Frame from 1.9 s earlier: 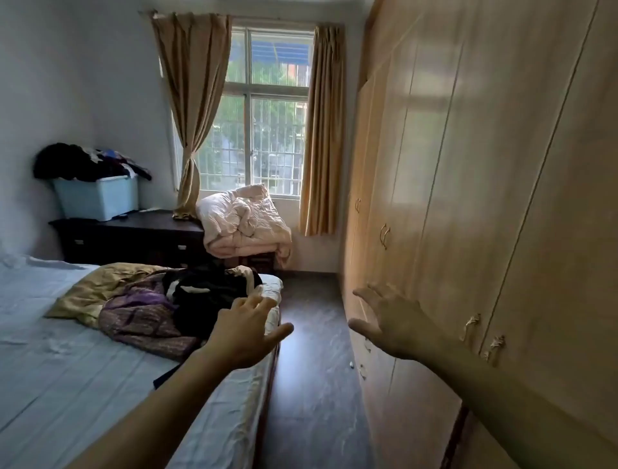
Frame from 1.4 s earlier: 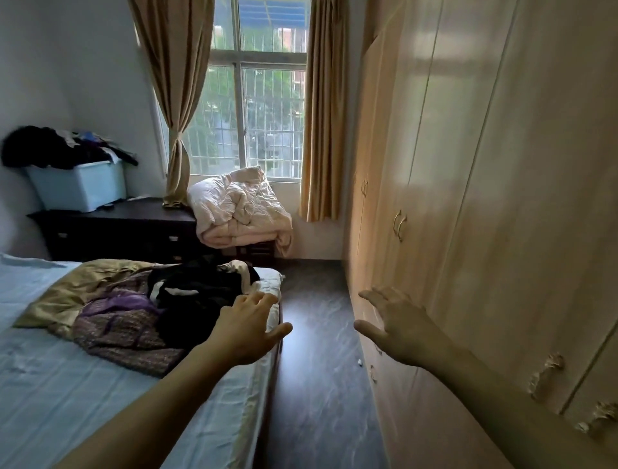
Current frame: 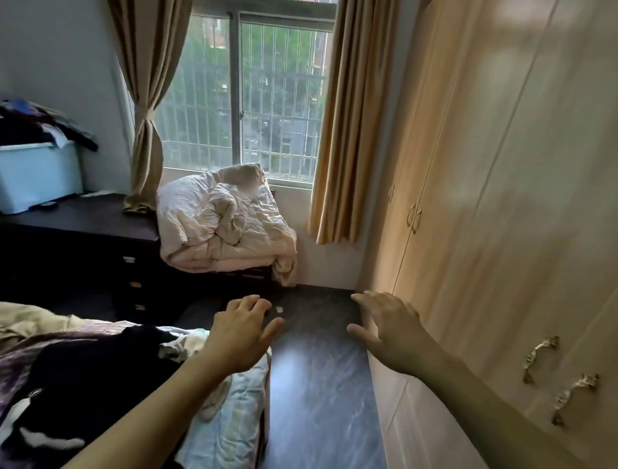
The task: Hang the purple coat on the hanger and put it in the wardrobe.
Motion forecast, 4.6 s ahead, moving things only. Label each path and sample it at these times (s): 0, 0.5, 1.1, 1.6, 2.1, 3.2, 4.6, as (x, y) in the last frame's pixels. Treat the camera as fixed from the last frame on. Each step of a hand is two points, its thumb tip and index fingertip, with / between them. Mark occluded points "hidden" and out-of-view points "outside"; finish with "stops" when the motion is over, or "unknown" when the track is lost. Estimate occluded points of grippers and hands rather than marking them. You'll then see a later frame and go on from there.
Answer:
purple tweed coat on pink hanger: (21, 363) (21, 363) (21, 363) (21, 363) (21, 363) (21, 363) outside
left hand: (284, 318)/(270, 302) (316, 246)/(302, 242) (311, 215)/(304, 214) (273, 202)/(262, 203) (242, 201)/(229, 204) (145, 237)/(132, 248) outside
right hand: (346, 321)/(352, 291) (345, 247)/(346, 232) (334, 213)/(334, 203) (292, 199)/(289, 191) (255, 193)/(247, 187) (155, 222)/(135, 220) outside

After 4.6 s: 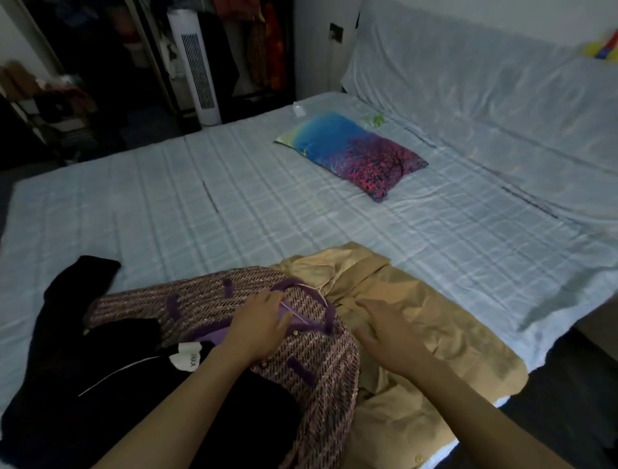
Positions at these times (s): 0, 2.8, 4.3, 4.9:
purple tweed coat on pink hanger: (270, 334) outside hidden hidden
left hand: (289, 311)/(283, 298) outside unknown
right hand: (352, 325)/(355, 299) outside unknown

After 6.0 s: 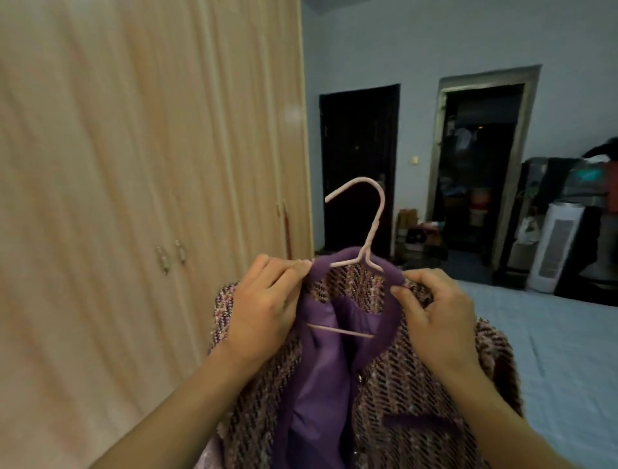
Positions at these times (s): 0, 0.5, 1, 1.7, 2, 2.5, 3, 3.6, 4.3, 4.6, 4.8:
purple tweed coat on pink hanger: (352, 372) (175, 425) outside outside outside outside outside outside outside outside outside
left hand: (298, 271)/(305, 262) (42, 369)/(62, 347) outside outside outside outside outside outside outside unknown
right hand: (395, 287)/(395, 280) (236, 326)/(234, 314) (7, 382)/(2, 375) outside outside outside outside outside outside outside outside

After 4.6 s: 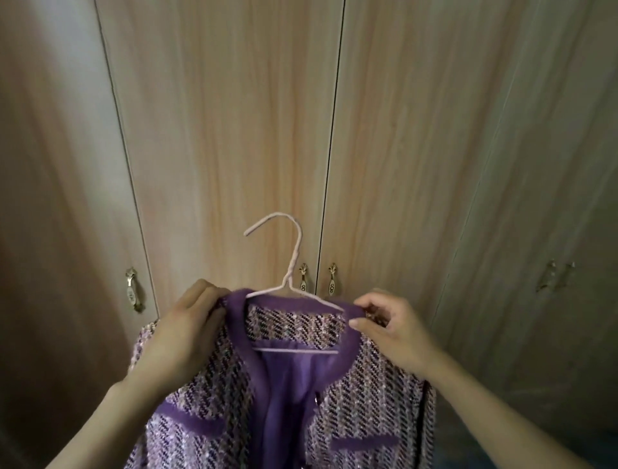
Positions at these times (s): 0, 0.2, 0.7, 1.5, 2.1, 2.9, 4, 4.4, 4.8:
purple tweed coat on pink hanger: (290, 387) (261, 379) (252, 347) (268, 364) (363, 434) (493, 453) (462, 452) (390, 372) (373, 339)
light wooden wardrobe door: (410, 184) (410, 184) (398, 191) (407, 211) (515, 207) (585, 224) stops
left hand: (225, 305)/(233, 297) (211, 317)/(217, 310) (229, 306)/(232, 304) (250, 307)/(253, 306) (350, 346)/(354, 345) (462, 354)/(459, 348) (400, 338)/(398, 328) (340, 295)/(343, 285) (340, 243)/(334, 231)
right hand: (347, 322)/(346, 318) (325, 317)/(324, 319) (319, 284)/(328, 263) (337, 315)/(329, 284) (469, 386)/(474, 353) (593, 412)/outside (520, 392)/(512, 373) (450, 327)/(449, 312) (443, 322)/(441, 308)

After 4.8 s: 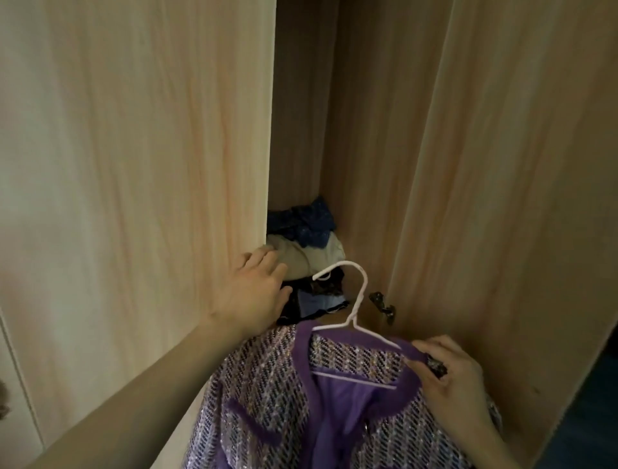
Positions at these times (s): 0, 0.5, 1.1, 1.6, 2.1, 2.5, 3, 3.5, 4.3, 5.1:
purple tweed coat on pink hanger: (338, 401) (377, 379) (386, 428) outside outside outside outside outside (399, 387) (312, 169)
light wooden wardrobe door: (135, 203) (147, 201) (112, 204) (22, 264) outside outside outside outside stops
left hand: (289, 288)/(281, 273) (277, 294)/(271, 280) (279, 372)/(276, 346) outside unknown
right hand: (409, 368)/(407, 353) (426, 343)/(423, 329) (418, 354)/(416, 337) outside/(383, 443) outside outside outside outside (447, 251)/(444, 234) (379, 114)/(386, 104)

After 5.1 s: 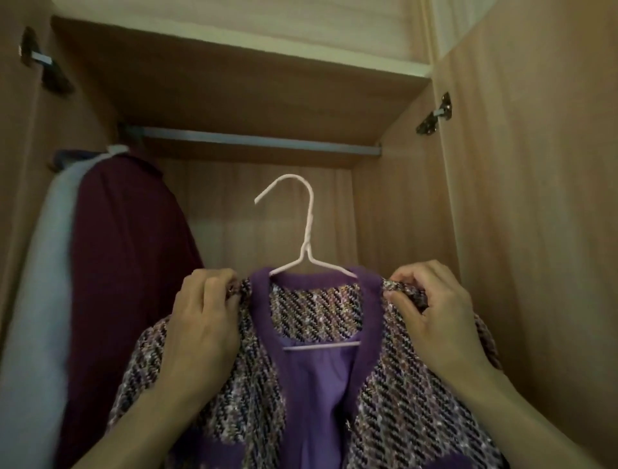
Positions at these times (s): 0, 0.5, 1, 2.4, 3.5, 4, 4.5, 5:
purple tweed coat on pink hanger: (314, 377) (299, 288) (330, 252) (341, 231) (389, 250) (379, 267) (373, 276) (376, 281)
left hand: (233, 295)/(234, 281) (246, 220)/(247, 213) (287, 199)/(287, 195) (310, 187)/(312, 183) (369, 214)/(366, 200) (361, 278)/(359, 264) (347, 283)/(346, 270) (341, 293)/(345, 277)
right hand: (387, 293)/(391, 284) (362, 222)/(362, 214) (376, 200)/(374, 195) (368, 183)/(368, 182) (379, 215)/(381, 189) (382, 258)/(395, 229) (377, 275)/(391, 247) (372, 283)/(383, 255)

